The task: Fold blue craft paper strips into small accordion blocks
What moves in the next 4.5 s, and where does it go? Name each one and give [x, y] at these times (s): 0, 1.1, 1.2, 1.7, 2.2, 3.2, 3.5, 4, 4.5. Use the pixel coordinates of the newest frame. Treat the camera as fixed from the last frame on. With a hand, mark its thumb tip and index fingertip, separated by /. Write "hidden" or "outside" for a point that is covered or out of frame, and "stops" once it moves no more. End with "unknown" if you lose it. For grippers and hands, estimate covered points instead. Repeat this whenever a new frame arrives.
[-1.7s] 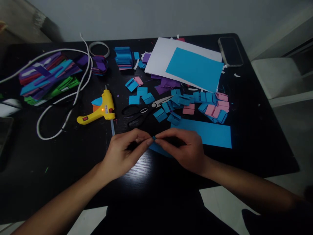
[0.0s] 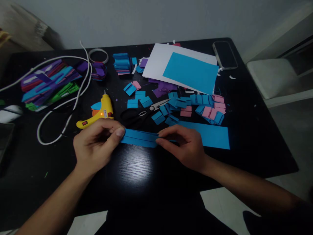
long blue paper strip, folded over: [139, 138] [141, 134] [140, 133] [146, 132] [145, 132] [145, 133] [145, 139] [146, 163] [146, 164]
left hand: [121, 128]/[123, 130] [126, 124]/[126, 129] [124, 122]/[126, 128] [129, 126]/[131, 130] [129, 124]/[131, 130] [129, 126]/[130, 130] [134, 134]/[135, 134] [149, 157]/[145, 161] [148, 149]/[147, 153]
right hand: [156, 142]/[159, 138] [155, 138]/[156, 131] [156, 138]/[158, 124] [161, 139]/[156, 133] [161, 141]/[155, 138] [157, 131]/[159, 137] [154, 135]/[157, 139] [149, 150]/[153, 151] [150, 149]/[151, 150]

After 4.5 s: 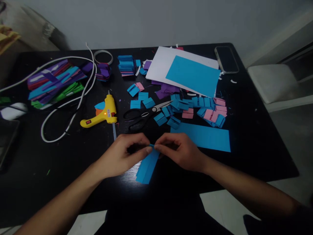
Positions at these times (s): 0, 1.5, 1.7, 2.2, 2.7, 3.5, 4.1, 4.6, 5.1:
long blue paper strip, folded over: [148, 164] [143, 158] [152, 166] [155, 168] [153, 159] [151, 153] [152, 149] [152, 154] [151, 148]
small blue folded paper block: hidden hidden hidden hidden hidden [175, 104] [164, 116] [152, 134] [144, 132]
left hand: [151, 149]/[149, 153] [145, 142]/[145, 147] [152, 148]/[152, 155] [145, 148]/[145, 155] [151, 144]/[149, 147] [148, 137]/[147, 132] [145, 135]/[145, 132] [145, 136]/[148, 132] [145, 133]/[143, 129]
right hand: [152, 149]/[153, 151] [158, 145]/[161, 146] [153, 147]/[156, 148] [153, 148]/[156, 151] [157, 137]/[158, 138] [178, 102]/[175, 101] [162, 117]/[163, 115] [155, 131]/[148, 127] [166, 118]/[169, 115]

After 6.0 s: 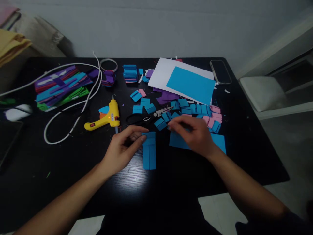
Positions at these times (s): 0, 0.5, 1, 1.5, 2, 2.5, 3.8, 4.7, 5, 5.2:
long blue paper strip, folded over: [149, 154] [151, 153] [151, 153] [152, 154] [152, 154] [152, 154] [155, 160] [154, 150] [155, 147] [155, 147]
left hand: [146, 137]/[148, 132] [146, 139]/[149, 134] [148, 142]/[148, 136] [148, 143]/[147, 135] [149, 143]/[146, 138] [149, 142]/[146, 138] [148, 142]/[149, 140] [144, 143]/[149, 143] stops
right hand: [170, 122]/[168, 126] [168, 129]/[164, 125] [155, 142]/[154, 135] [156, 142]/[156, 136] [156, 142]/[156, 136] [155, 142]/[157, 133] [160, 138]/[154, 136] [156, 143]/[152, 143] [157, 142]/[153, 141] [157, 141]/[153, 141]

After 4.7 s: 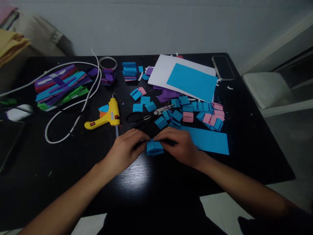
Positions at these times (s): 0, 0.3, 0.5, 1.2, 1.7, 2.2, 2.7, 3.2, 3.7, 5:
long blue paper strip, folded over: [155, 149] [155, 146] [156, 146] [157, 134] [158, 130] [154, 129] [149, 126] [149, 128] [142, 133] [151, 150]
left hand: [145, 142]/[150, 142] [145, 142]/[150, 141] [144, 142]/[151, 141] [147, 142]/[150, 141] [152, 142]/[152, 139] [154, 140]/[150, 139] [152, 141]/[149, 138] [153, 141]/[151, 140] [144, 139]/[145, 137] [145, 143]/[151, 141]
right hand: [157, 142]/[153, 141] [158, 141]/[154, 140] [158, 140]/[154, 140] [155, 143]/[156, 138] [155, 147]/[156, 139] [154, 141]/[155, 139] [153, 153]/[155, 131] [153, 155]/[153, 148] [155, 147]/[157, 134] [157, 140]/[152, 139]

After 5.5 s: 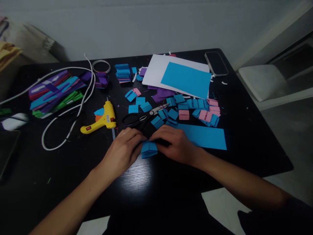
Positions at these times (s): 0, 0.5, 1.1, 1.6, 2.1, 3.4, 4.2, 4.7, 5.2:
long blue paper strip, folded over: [149, 149] [153, 134] [151, 134] [153, 149] [153, 153] [150, 153] [147, 152] [145, 144] [151, 141]
left hand: [142, 144]/[148, 142] [145, 142]/[146, 136] [147, 142]/[146, 141] [145, 143]/[145, 142] [144, 149]/[148, 142] [147, 143]/[147, 143] [145, 150]/[146, 153] [149, 143]/[149, 148] [141, 141]/[142, 140]
right hand: [152, 143]/[149, 142] [151, 140]/[150, 138] [152, 144]/[153, 140] [154, 143]/[152, 141] [155, 145]/[153, 144] [156, 146]/[161, 147] [154, 148]/[155, 148] [153, 148]/[150, 146] [158, 142]/[151, 141]

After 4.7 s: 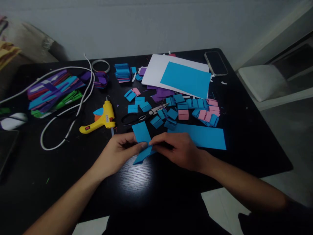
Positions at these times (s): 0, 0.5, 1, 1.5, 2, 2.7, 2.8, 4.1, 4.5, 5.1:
long blue paper strip, folded over: [144, 144] [150, 141] [152, 137] [156, 142] [156, 129] [157, 130] [158, 129] [160, 143] [157, 159] [153, 159]
left hand: [149, 143]/[149, 148] [140, 141]/[141, 140] [144, 145]/[146, 139] [143, 142]/[144, 140] [144, 142]/[142, 133] [145, 141]/[145, 132] [145, 143]/[146, 132] [135, 136]/[138, 133] [141, 142]/[144, 134] [145, 141]/[140, 133]
right hand: [153, 148]/[149, 146] [157, 142]/[150, 141] [155, 139]/[152, 135] [155, 139]/[151, 138] [152, 136]/[152, 131] [152, 139]/[153, 133] [154, 136]/[154, 130] [153, 140]/[150, 129] [152, 140]/[154, 134] [151, 143]/[156, 129]

